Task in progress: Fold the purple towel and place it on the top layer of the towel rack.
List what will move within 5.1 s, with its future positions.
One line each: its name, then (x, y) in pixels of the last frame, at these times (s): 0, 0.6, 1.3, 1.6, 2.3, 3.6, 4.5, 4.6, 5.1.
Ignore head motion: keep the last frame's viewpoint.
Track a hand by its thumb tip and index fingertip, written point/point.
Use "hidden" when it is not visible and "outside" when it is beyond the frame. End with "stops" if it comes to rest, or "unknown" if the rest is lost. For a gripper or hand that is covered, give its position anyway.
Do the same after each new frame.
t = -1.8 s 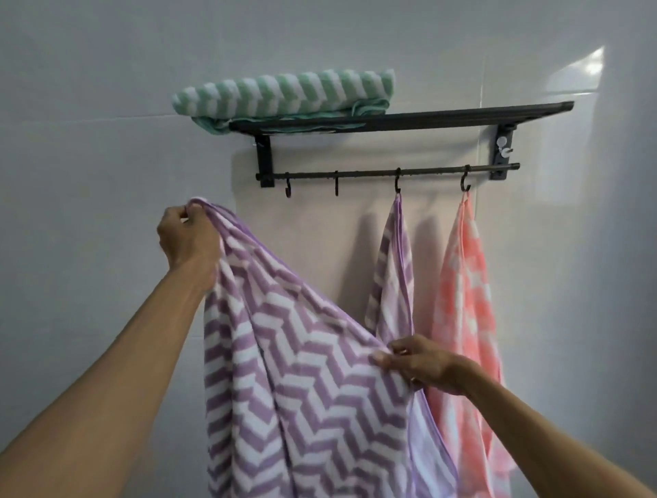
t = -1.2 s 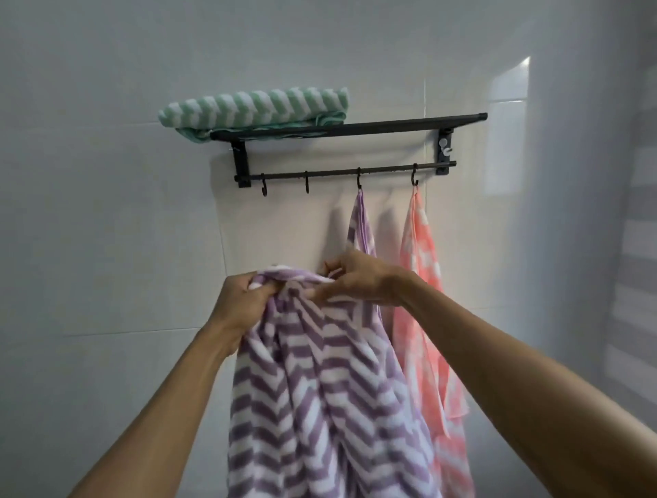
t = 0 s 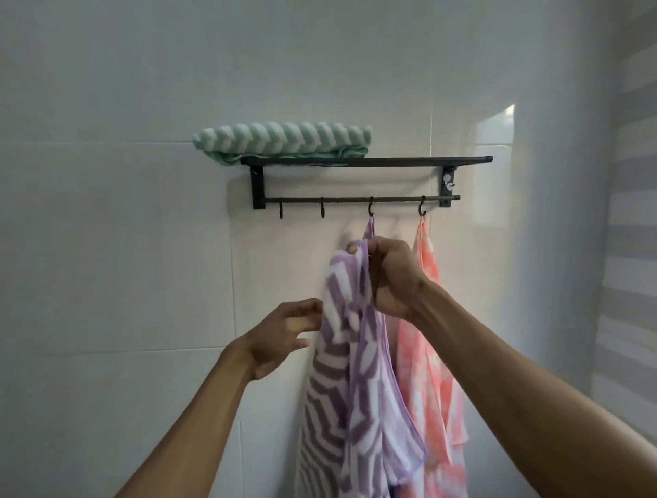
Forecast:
purple and white chevron towel: (349, 380) (413, 372) (398, 382) (392, 389) (383, 419) (414, 425) (415, 426) stops
left hand: (326, 319)/(340, 313) (373, 291)/(375, 295) (375, 310)/(350, 319) (325, 338)/(306, 352) (340, 348)/(325, 352) (364, 324)/(361, 336) (366, 316)/(382, 318) (367, 314)/(385, 316) (369, 319)/(380, 311)
right hand: (357, 256)/(355, 254) (435, 238)/(437, 256) (412, 259)/(411, 267) (461, 252)/(454, 255) (403, 304)/(398, 314) (401, 323)/(397, 322) (374, 301)/(380, 310) (376, 300)/(381, 307) (379, 308)/(379, 311)

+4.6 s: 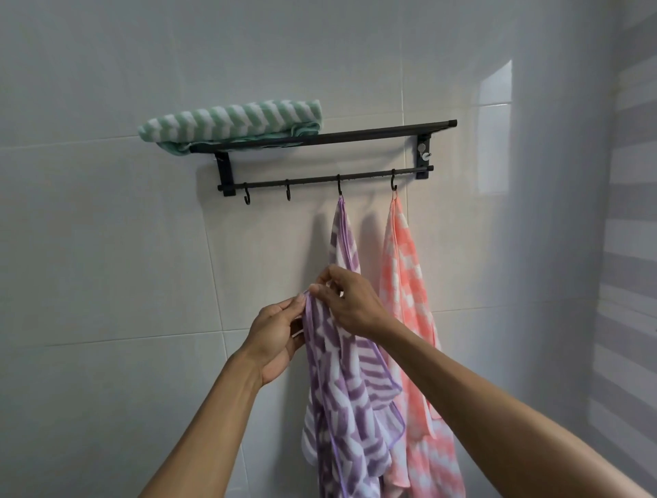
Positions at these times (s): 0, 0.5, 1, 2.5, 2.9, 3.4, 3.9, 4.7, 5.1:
purple and white chevron towel: (349, 406) (354, 401) (365, 391) (415, 382) (373, 411) (357, 382) (379, 368) (380, 393) (349, 405)
left hand: (305, 297)/(325, 298) (310, 301)/(320, 293) (328, 319)/(322, 318) (337, 360)/(339, 383) (319, 299)/(333, 319) (333, 358)/(332, 358) (338, 368)/(338, 377) (310, 408)/(307, 425) (359, 355)/(351, 358)
right hand: (312, 282)/(319, 290) (315, 291)/(322, 293) (328, 249)/(329, 259) (410, 208)/(413, 214) (326, 347)/(335, 332) (332, 269)/(338, 284) (349, 252)/(361, 265) (362, 226)/(370, 234) (293, 252)/(283, 239)

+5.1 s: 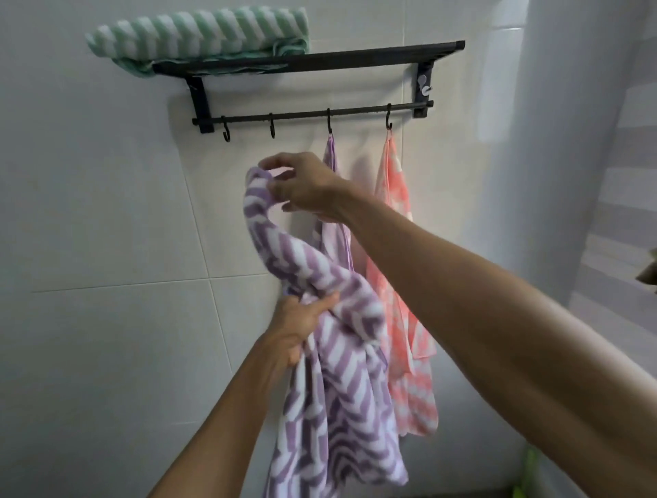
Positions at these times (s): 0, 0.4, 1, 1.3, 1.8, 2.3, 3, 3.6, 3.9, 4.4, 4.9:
purple and white chevron towel: (334, 344) (302, 353) (294, 353) (300, 365) (314, 378) (294, 390) (310, 391) (308, 407) (314, 411) (297, 401) (302, 411)
left hand: (345, 298)/(337, 301) (257, 250)/(268, 263) (223, 262)/(228, 277) (204, 261)/(201, 270) (207, 268)/(186, 268) (201, 293)/(184, 284) (203, 298)/(176, 294) (207, 313)/(184, 306) (211, 318)/(189, 311) (212, 313)/(196, 309) (218, 337)/(207, 319)
right hand: (276, 190)/(265, 175) (361, 294)/(366, 334) (361, 230)/(354, 241) (365, 253)/(357, 266) (369, 275)/(370, 280) (366, 261)/(366, 271) (364, 269)/(368, 285) (367, 282)/(373, 288) (369, 277)/(377, 284) (370, 277)/(379, 281) (375, 304)/(368, 290)

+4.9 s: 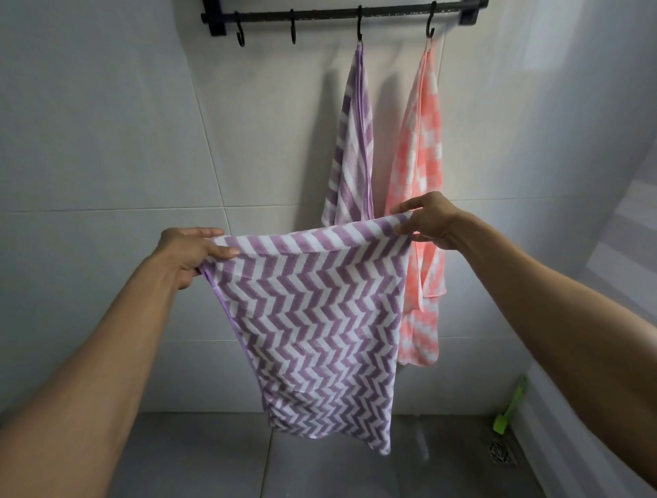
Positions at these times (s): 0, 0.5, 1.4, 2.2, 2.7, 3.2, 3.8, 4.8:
purple and white chevron towel: (318, 329) (312, 342) (307, 336) (305, 320) (308, 310) (303, 312) stops
left hand: (238, 255)/(226, 238) (224, 257)/(214, 256) (235, 268)/(228, 275) (212, 244)/(187, 244) (221, 231)/(204, 226) (223, 278)/(216, 240) (226, 282)/(216, 246) (224, 265)/(225, 277)
right hand: (397, 234)/(391, 220) (392, 241)/(394, 239) (380, 278)/(379, 276) (378, 233)/(378, 251) (379, 210)/(385, 207) (386, 250)/(382, 231) (376, 257)/(372, 238) (384, 246)/(361, 265)

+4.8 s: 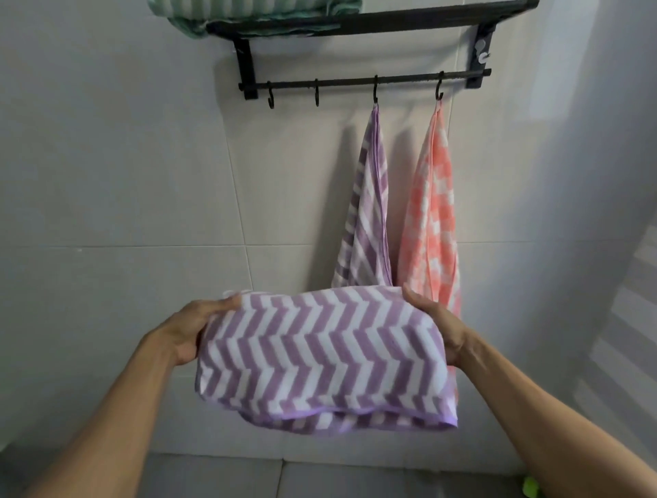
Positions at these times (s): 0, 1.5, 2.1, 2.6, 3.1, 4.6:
purple and white chevron towel: (323, 359) (306, 292) (306, 358) (279, 309) (301, 268) outside
left hand: (249, 306)/(248, 316) (194, 267)/(200, 270) (240, 345)/(237, 349) (191, 286)/(194, 289) (218, 242)/(229, 261) outside
right hand: (401, 290)/(379, 309) (418, 257)/(400, 258) (374, 345)/(368, 345) (359, 292)/(367, 283) (394, 253)/(402, 267) outside

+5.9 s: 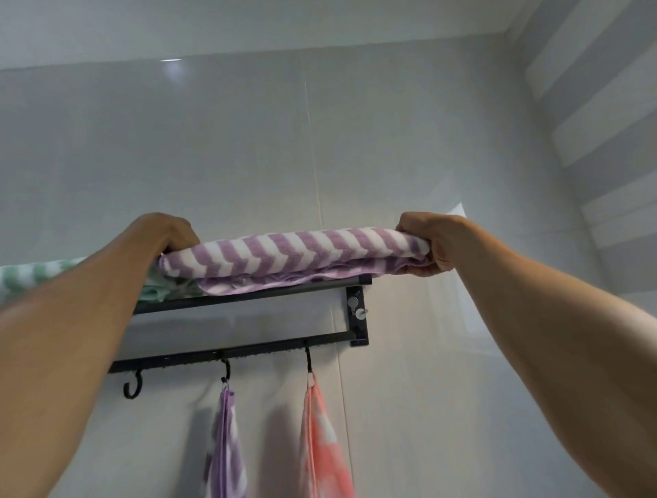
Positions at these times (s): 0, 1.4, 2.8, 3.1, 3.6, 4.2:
purple and white chevron towel: (298, 259) (289, 256) (311, 251) stops
purple and white striped towel: (226, 447) (226, 447) outside outside outside outside
left hand: (191, 266)/(178, 264) (186, 201)/(182, 222) (226, 459)/(226, 466) (224, 456)/(224, 464) (199, 436)/(205, 438) (101, 452)/(119, 457)
right hand: (402, 244)/(392, 256) (303, 232)/(301, 234) (223, 429)/(234, 432) (229, 419)/(237, 417) (222, 389)/(221, 395) (216, 406)/(210, 420)

